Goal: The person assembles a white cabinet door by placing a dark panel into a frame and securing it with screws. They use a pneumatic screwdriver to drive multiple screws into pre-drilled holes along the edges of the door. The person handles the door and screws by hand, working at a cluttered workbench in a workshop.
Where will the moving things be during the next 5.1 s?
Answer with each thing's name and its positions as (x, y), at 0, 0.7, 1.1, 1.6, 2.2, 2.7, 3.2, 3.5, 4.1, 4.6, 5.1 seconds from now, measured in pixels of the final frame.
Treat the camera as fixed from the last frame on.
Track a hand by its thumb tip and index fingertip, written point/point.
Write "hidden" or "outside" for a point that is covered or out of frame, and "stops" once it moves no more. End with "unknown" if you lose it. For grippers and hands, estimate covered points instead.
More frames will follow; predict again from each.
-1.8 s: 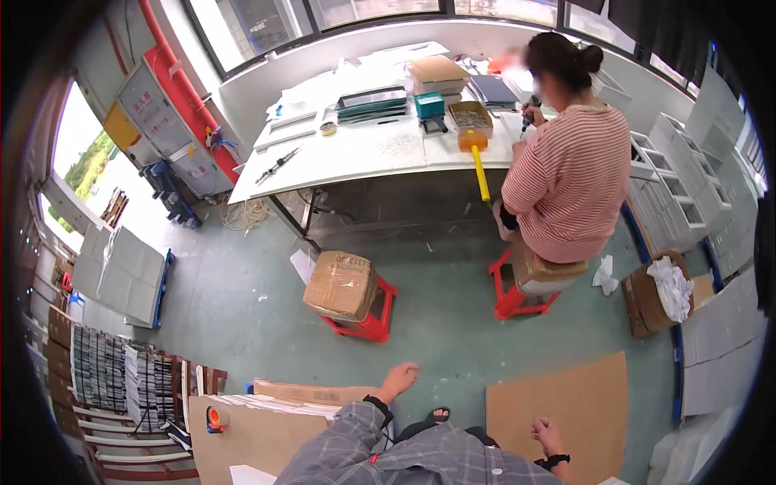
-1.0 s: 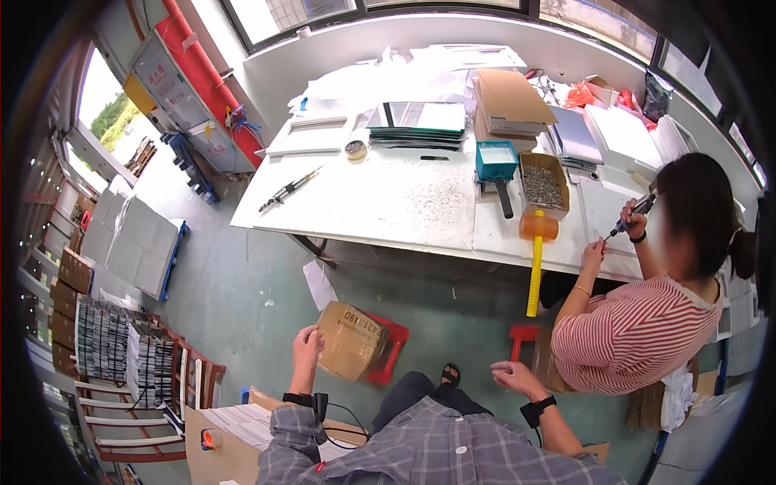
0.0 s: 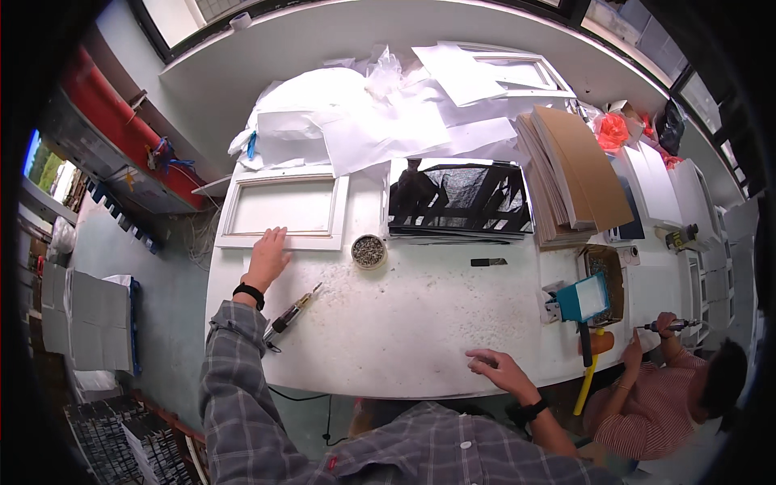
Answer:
white door frame: (284, 209) (267, 235) (390, 350) (412, 335) stops
dark-backed mirror panel: (458, 196) (458, 196) (458, 196) (458, 196) (458, 196) (459, 195) (463, 195) (462, 194) (462, 191) (470, 183) (452, 278)
left hand: (289, 255)/(284, 230) (274, 277)/(281, 245) (419, 408)/(434, 385) (436, 387)/(449, 365) (441, 250)/(443, 215) (438, 244)/(442, 218) (442, 245)/(449, 220) (443, 245)/(450, 220) (446, 244)/(452, 220) (439, 227)/(447, 207) (397, 271)/(406, 258)
right hand: (474, 364)/(469, 356) (458, 343)/(452, 337) (470, 348)/(465, 345) (492, 342)/(500, 335) (525, 230)/(523, 232) (524, 231)/(521, 233) (528, 226)/(525, 237) (531, 223)/(533, 233) (532, 219)/(530, 226) (550, 209)/(551, 211) (550, 295)/(547, 285)

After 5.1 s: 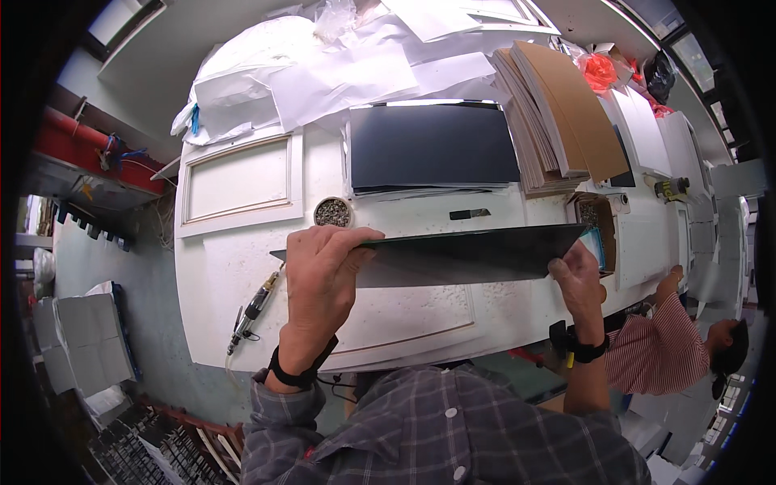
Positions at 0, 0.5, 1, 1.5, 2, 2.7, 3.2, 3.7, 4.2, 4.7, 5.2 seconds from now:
dark-backed mirror panel: (434, 255) (417, 301) (397, 300) (393, 300) (393, 297) (387, 299) stops
teal glue roller: (592, 249) (592, 249) (592, 249) (592, 249) (592, 249) (592, 249) (592, 249) (565, 253) (580, 255) (509, 269) (487, 267)
left hand: (368, 251)/(376, 236) (296, 311)/(291, 299) (308, 321)/(297, 306) (310, 319)/(299, 304) (378, 327)/(350, 296) (404, 299)/(381, 264) (396, 301)/(372, 265) (526, 286)/(520, 244) (530, 277)/(523, 241) (440, 339)/(439, 323) (318, 337)/(298, 326)
right hand: (548, 261)/(543, 245) (491, 278)/(483, 281) (470, 278)/(463, 281) (462, 278)/(479, 291) (457, 282)/(462, 265) (443, 314)/(450, 271) (452, 316)/(454, 286) (559, 292)/(570, 286) (573, 288)/(577, 285) (533, 288)/(538, 281) (516, 280)/(519, 270)

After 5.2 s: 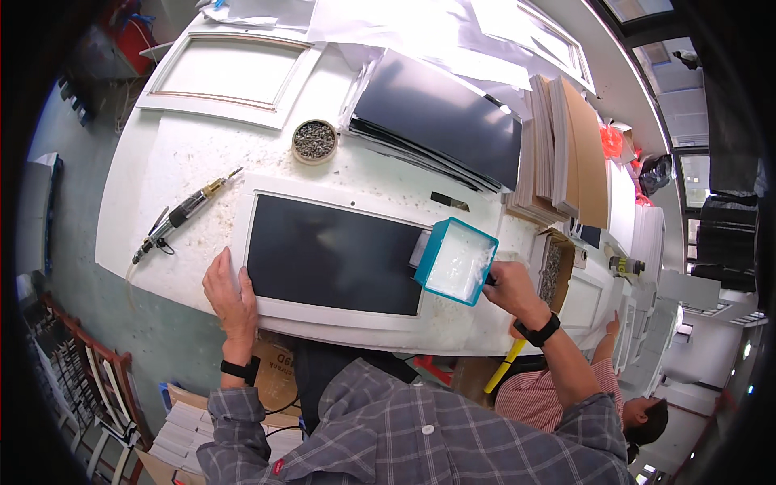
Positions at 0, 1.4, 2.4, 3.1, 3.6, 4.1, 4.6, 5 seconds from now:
teal glue roller: (455, 261) (291, 175) (454, 295) (339, 274) (282, 227) (488, 198) (576, 268) (553, 277)
left hand: (242, 272)/(226, 249) (258, 267)/(234, 244) (249, 260)/(230, 241) (220, 265)/(213, 239) (219, 264)/(212, 238) (218, 265)/(216, 241) (208, 261)/(207, 239) (205, 260)/(205, 238)
right hand: (478, 285)/(485, 276) (318, 217)/(322, 201) (480, 316)/(486, 310) (376, 301)/(382, 287) (304, 270)/(313, 258) (471, 241)/(478, 247) (555, 298)/(557, 299) (531, 305)/(534, 306)

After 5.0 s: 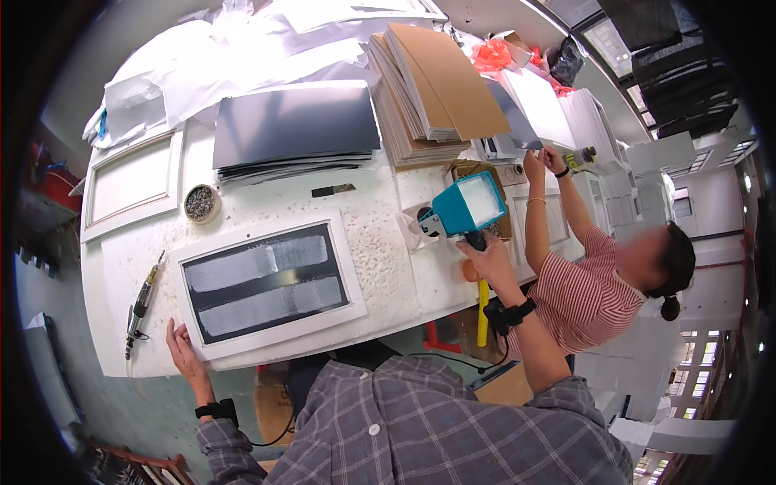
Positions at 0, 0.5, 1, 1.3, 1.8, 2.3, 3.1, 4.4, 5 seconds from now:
teal glue roller: (468, 206) (454, 210) (452, 217) stops
brown and white backing board: (451, 80) (451, 80) (451, 80) (451, 80) (452, 84) (462, 52) (458, 287) (454, 395) (385, 368)
left hand: (176, 335)/(170, 319) (177, 336)/(171, 319) (175, 333)/(170, 318) (226, 283)/(215, 251) (403, 247)/(398, 219) (370, 266)/(364, 239) (181, 216)/(210, 205) (372, 324)/(356, 299) (292, 334)/(312, 332)
right hand: (460, 244)/(470, 243) (449, 247)/(459, 248) (444, 254)/(458, 248) (495, 202)/(503, 192) (500, 127)/(499, 138) (511, 88)/(514, 96) (463, 356)/(468, 358) (502, 421)/(483, 412) (469, 359)/(453, 357)

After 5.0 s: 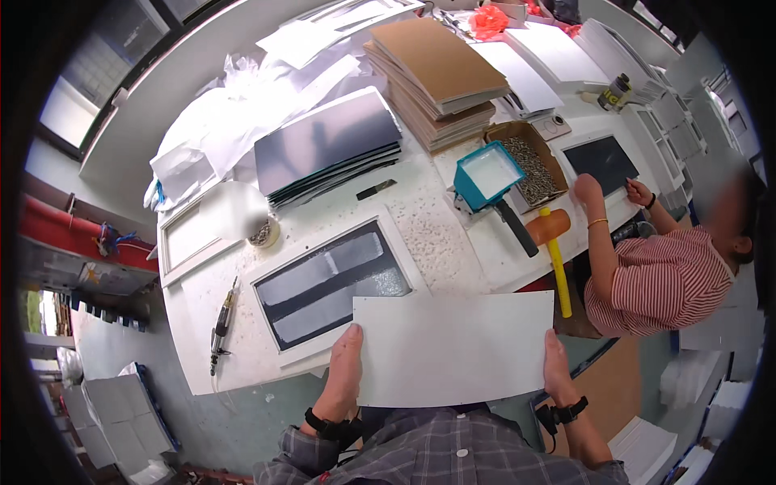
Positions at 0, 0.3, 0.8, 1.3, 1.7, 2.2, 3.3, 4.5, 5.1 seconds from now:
brown and white backing board: (453, 348) (378, 316) (328, 294) (324, 289) (324, 289) (325, 290) (329, 290) (338, 291) (343, 284)
left hand: (358, 325)/(379, 323) (286, 327)/(300, 317) (262, 335)/(265, 324) (263, 332)/(266, 322) (272, 341)/(264, 323) (291, 355)/(273, 323) (288, 357)/(277, 317) (382, 288)/(362, 236) (373, 294)/(359, 238)
right hand: (551, 331)/(535, 333) (484, 277)/(487, 250) (412, 253)/(418, 225) (403, 251)/(409, 224) (405, 251)/(410, 223) (403, 251)/(409, 225) (390, 264)/(397, 231) (388, 257)/(386, 225) (404, 251)/(403, 225)

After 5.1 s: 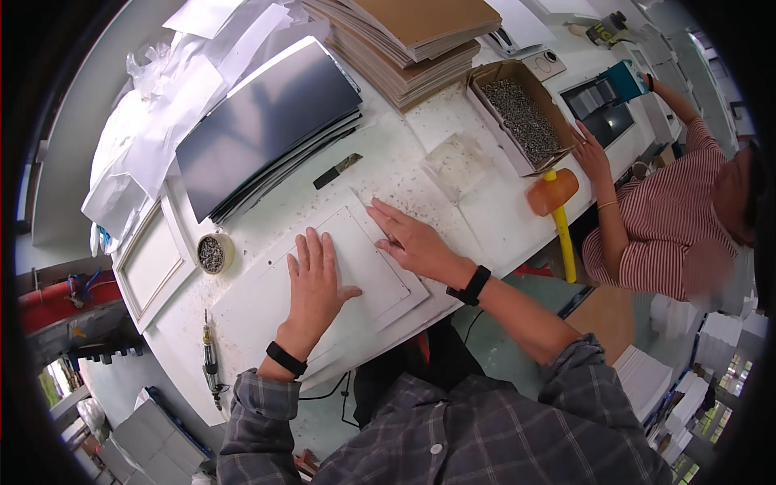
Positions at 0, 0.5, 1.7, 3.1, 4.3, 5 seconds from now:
white door frame: (318, 295) (333, 330) (337, 324) (342, 325) (345, 329) (346, 333)
brown and white backing board: (318, 295) (334, 332) (339, 327) (344, 329) (346, 332) (347, 336)
left hand: (354, 294)/(323, 236) (379, 356)/(384, 299) (395, 369)/(391, 358) (386, 369)/(382, 356) (412, 374)/(404, 363) (411, 383)/(403, 371)
right hand: (381, 244)/(373, 213) (427, 341)/(424, 336) (413, 337)/(406, 331) (416, 331)/(411, 326) (422, 318)/(417, 319) (426, 309)/(423, 314)

